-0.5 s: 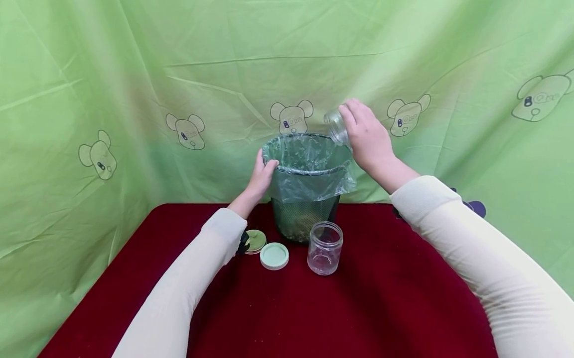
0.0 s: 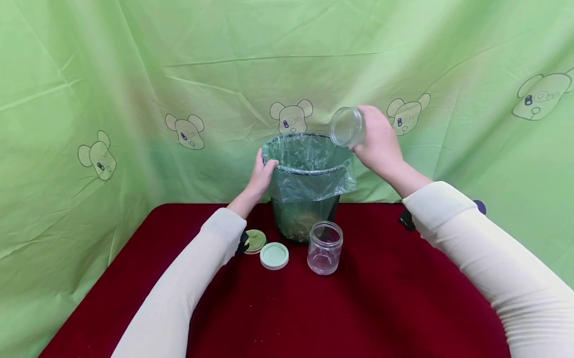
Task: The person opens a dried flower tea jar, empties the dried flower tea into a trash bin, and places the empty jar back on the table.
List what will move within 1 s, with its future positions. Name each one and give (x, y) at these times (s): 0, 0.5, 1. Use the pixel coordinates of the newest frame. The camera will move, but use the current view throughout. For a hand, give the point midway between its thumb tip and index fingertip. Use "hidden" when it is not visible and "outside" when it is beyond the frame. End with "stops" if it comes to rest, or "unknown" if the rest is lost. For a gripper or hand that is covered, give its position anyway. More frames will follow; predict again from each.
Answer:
short clear plastic jar: (350, 128) (361, 134) (364, 139)
right hand: (363, 127) (371, 133) (372, 141)

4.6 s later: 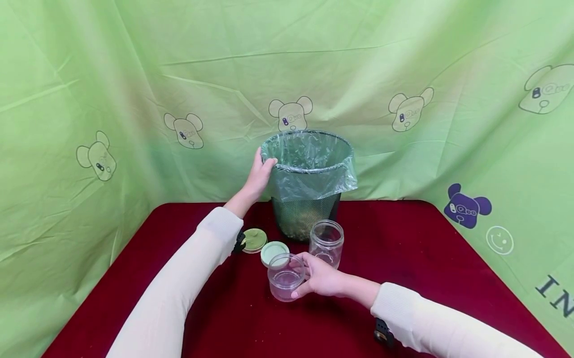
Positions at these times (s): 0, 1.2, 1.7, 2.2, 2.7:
left hand: (271, 151) (271, 151) (270, 151) (264, 149) (257, 151)
right hand: (298, 280) (297, 285) (298, 280) (299, 266) (310, 237)

